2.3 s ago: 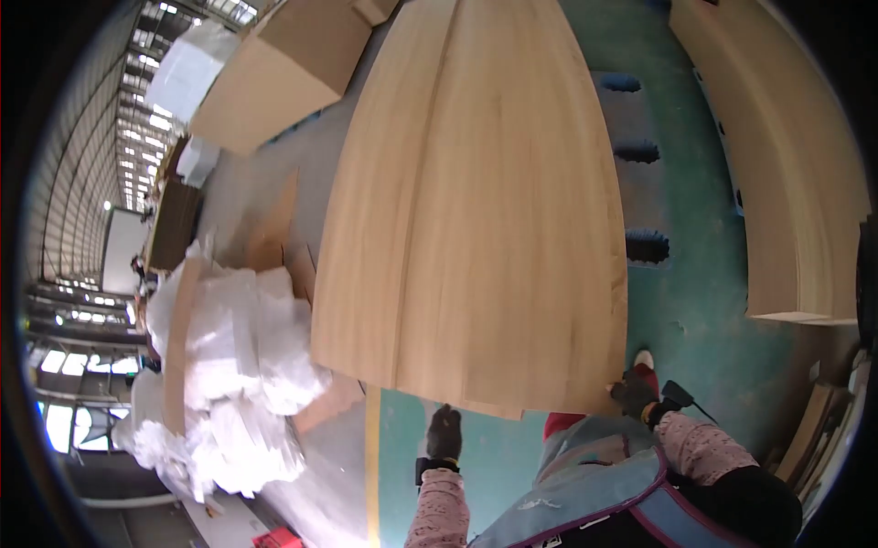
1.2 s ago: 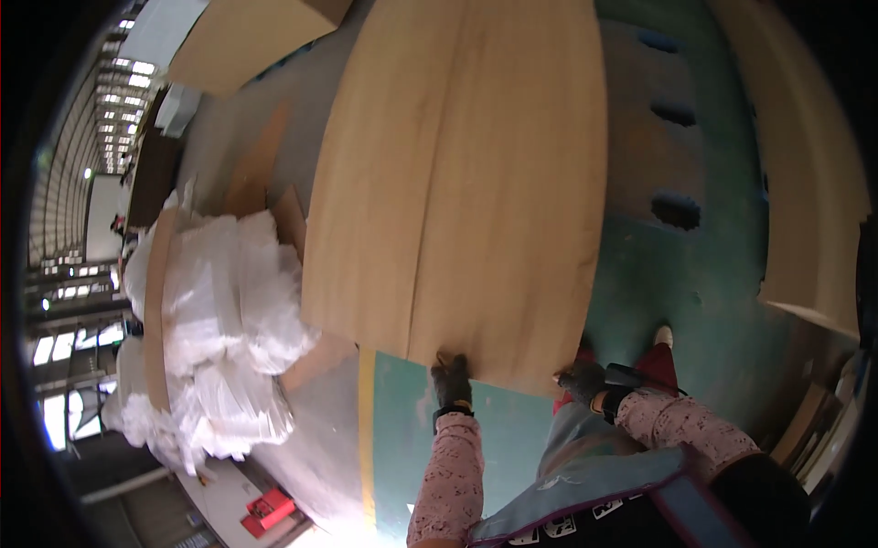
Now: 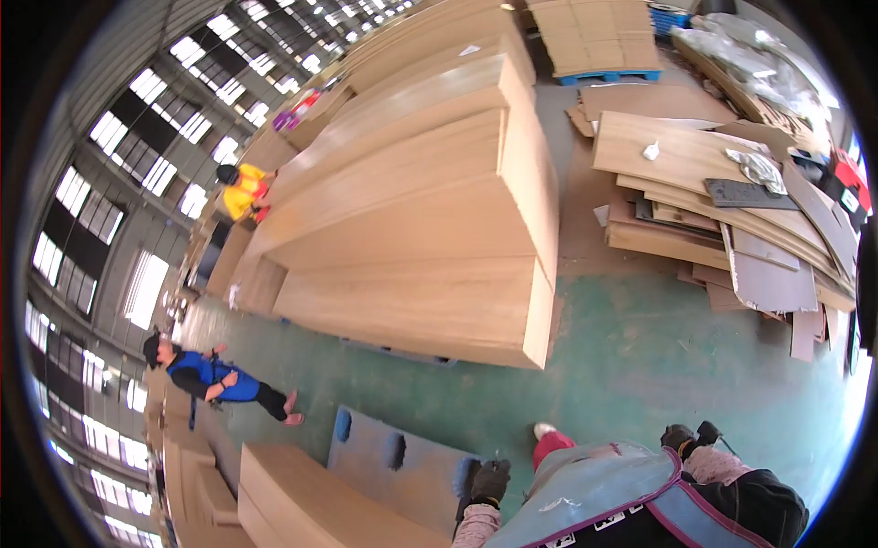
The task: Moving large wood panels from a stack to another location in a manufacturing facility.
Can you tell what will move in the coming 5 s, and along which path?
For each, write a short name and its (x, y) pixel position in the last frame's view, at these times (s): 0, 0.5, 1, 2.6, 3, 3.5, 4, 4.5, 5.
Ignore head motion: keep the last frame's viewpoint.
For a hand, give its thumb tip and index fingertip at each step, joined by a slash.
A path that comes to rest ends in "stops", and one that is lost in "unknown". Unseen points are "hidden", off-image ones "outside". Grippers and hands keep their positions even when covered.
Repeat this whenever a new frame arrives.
left hand: (509, 464)/(504, 467) (472, 404)/(470, 399) (465, 274)/(468, 280) (485, 228)/(478, 240) (483, 225)/(477, 238) (482, 232)/(477, 246) stops
right hand: (666, 439)/(669, 442) (633, 349)/(633, 353) (592, 247)/(593, 251) (526, 175)/(512, 163) (529, 185)/(514, 171) stops

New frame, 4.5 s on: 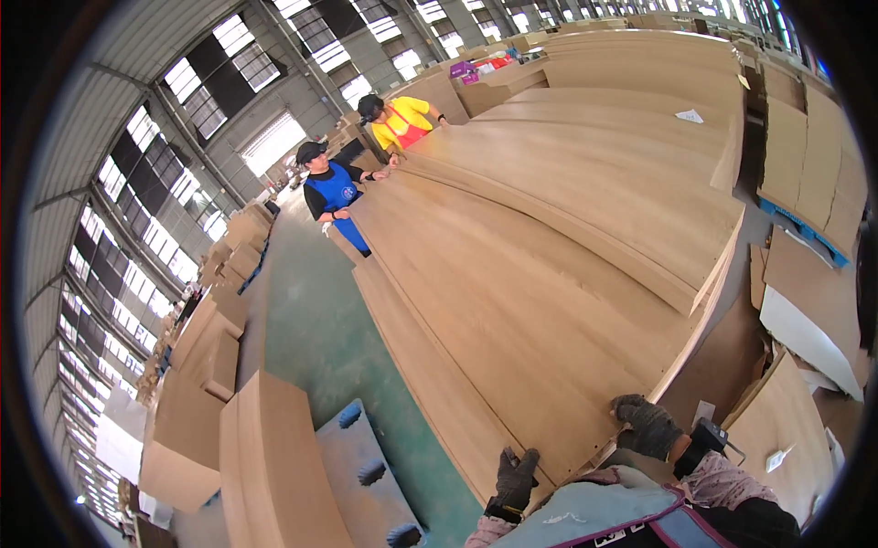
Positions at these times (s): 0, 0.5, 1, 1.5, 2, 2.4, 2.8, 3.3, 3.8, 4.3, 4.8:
long light wood panel: (494, 301) (490, 295) (495, 293) (499, 294) (490, 295) (481, 289) (459, 243) (507, 208) (529, 265) (525, 298) (474, 292)
left hand: (535, 450)/(525, 455) (535, 449)/(524, 454) (533, 452)/(523, 453) (535, 445)/(529, 441) (519, 449)/(508, 440) (519, 427)/(510, 427) (560, 347)/(561, 334) (547, 425)/(547, 420) (535, 427)/(539, 420) (556, 433)/(554, 433) (549, 454)/(538, 446)
right hand: (619, 442)/(618, 413) (617, 442)/(618, 414) (617, 443)/(618, 418) (618, 441)/(619, 412) (605, 444)/(599, 417) (615, 421)/(611, 391) (640, 355)/(648, 332) (683, 261)/(691, 269) (685, 295)/(688, 312) (663, 340)/(661, 361) (645, 381)/(644, 387)

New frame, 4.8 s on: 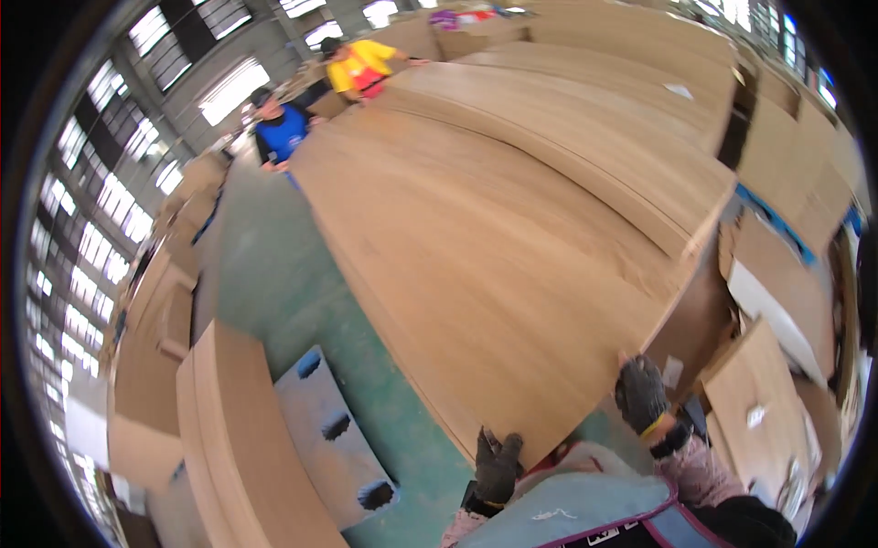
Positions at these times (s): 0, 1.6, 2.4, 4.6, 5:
long light wood panel: (439, 253) (293, 444) (250, 517) (207, 439) (207, 439)
left hand: (516, 435)/(503, 424) outside outside outside outside
right hand: (623, 366)/(621, 372) (449, 511)/(444, 515) outside outside outside

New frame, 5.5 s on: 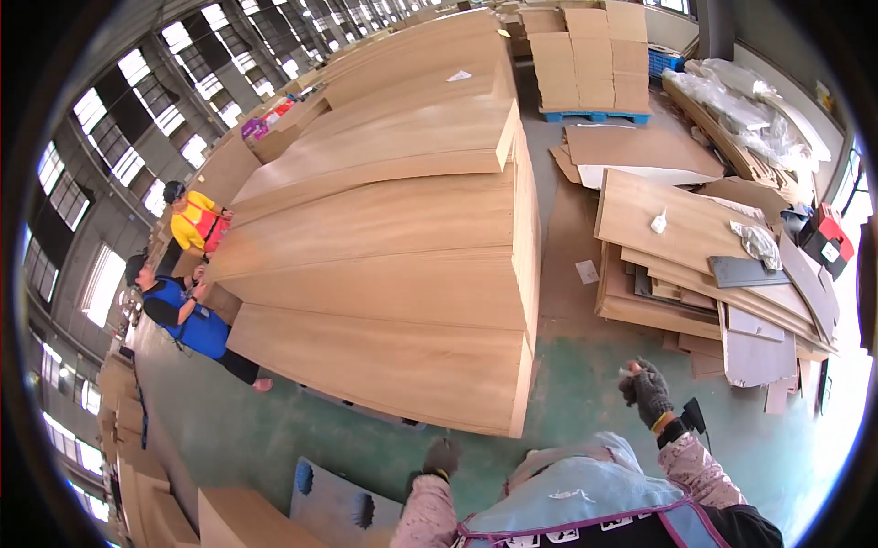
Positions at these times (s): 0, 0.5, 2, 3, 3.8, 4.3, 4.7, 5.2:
long light wood panel: (377, 222) (377, 222) (377, 222) (367, 215) (342, 239) (351, 230) (344, 228) (344, 233)
small white stick tool: (632, 367) (522, 208) (513, 147) (466, 253) (467, 242) (464, 191) (443, 192) (437, 199)
left hand: (454, 446)/(451, 451) (467, 306)/(471, 316) (471, 294)/(457, 307) (453, 300)/(454, 309) (428, 319)/(438, 321) (440, 332)/(445, 331) (436, 325)/(440, 323) (440, 324)/(439, 326)
right hand: (635, 363)/(626, 368) (522, 219)/(517, 206) (506, 175)/(507, 148) (489, 276)/(469, 253) (465, 243)/(461, 247) (466, 201)/(460, 192) (450, 203)/(444, 199) (450, 214)/(442, 208)

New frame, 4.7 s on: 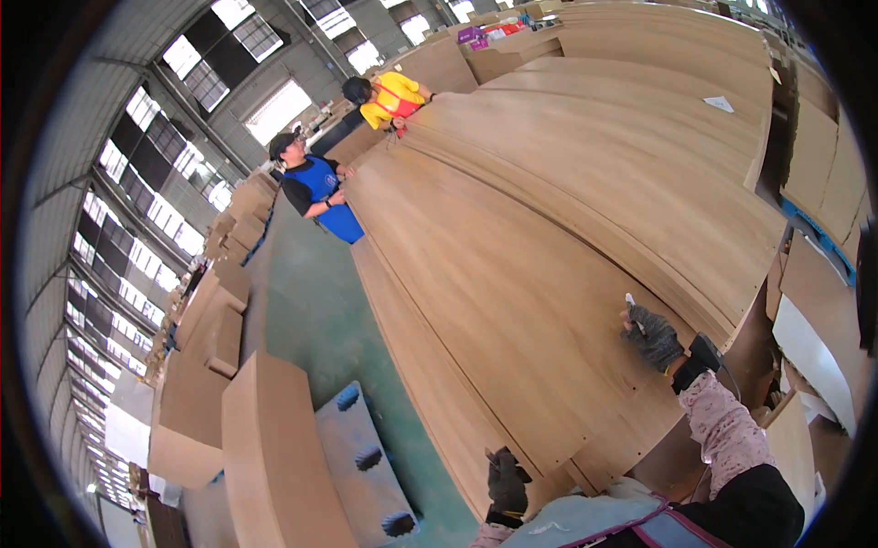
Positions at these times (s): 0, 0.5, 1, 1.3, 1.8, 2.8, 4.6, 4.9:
long light wood panel: (487, 281) (484, 286) (471, 279) (472, 275) (493, 283) (500, 296) (481, 289) (480, 304)
small white stick tool: (631, 306) (618, 310) (572, 310) (618, 262) (761, 290) (742, 333) hidden (726, 349)
left hand: (503, 455)/(512, 448) (509, 452)/(511, 446) (520, 449)/(517, 448) (524, 447)/(520, 444) (521, 447)/(518, 445) (511, 444)/(485, 442) (530, 447)/(529, 449) (524, 450)/(514, 439)
right hand: (628, 328)/(625, 316) (618, 341)/(614, 327) (569, 363)/(563, 330) (591, 331)/(593, 280) (703, 322)/(732, 283) (745, 322)/(732, 312) (735, 399)/(758, 386) (678, 371)/(718, 342)

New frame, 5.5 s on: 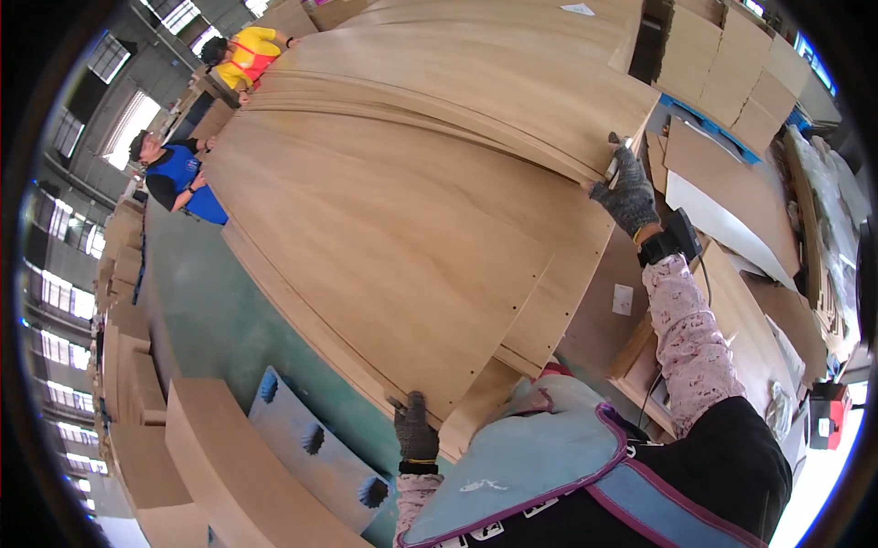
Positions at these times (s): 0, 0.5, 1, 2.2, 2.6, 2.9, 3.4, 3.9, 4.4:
long light wood panel: (364, 233) (362, 257) (332, 265) (365, 125) (394, 185) (405, 211) (404, 218) (394, 208) (356, 240)
small white stick tool: (619, 158) (550, 325) (460, 362) hidden hidden hidden (677, 240) (597, 194) (566, 227)
left hand: (419, 398)/(414, 387) (413, 385)/(420, 379) (416, 395)/(420, 402) (456, 376)/(460, 371) (462, 320)/(471, 317) (474, 334)/(470, 329) (471, 369)/(458, 360) (467, 383)/(449, 377) (431, 430)/(424, 420)
right hand: (592, 186)/(612, 148) (542, 324)/(537, 318) (474, 397)/(453, 380) (602, 105)/(598, 104) (584, 144)/(589, 149) (595, 194)/(596, 194) (659, 234)/(665, 224) (588, 198)/(582, 198) (553, 251)/(554, 221)

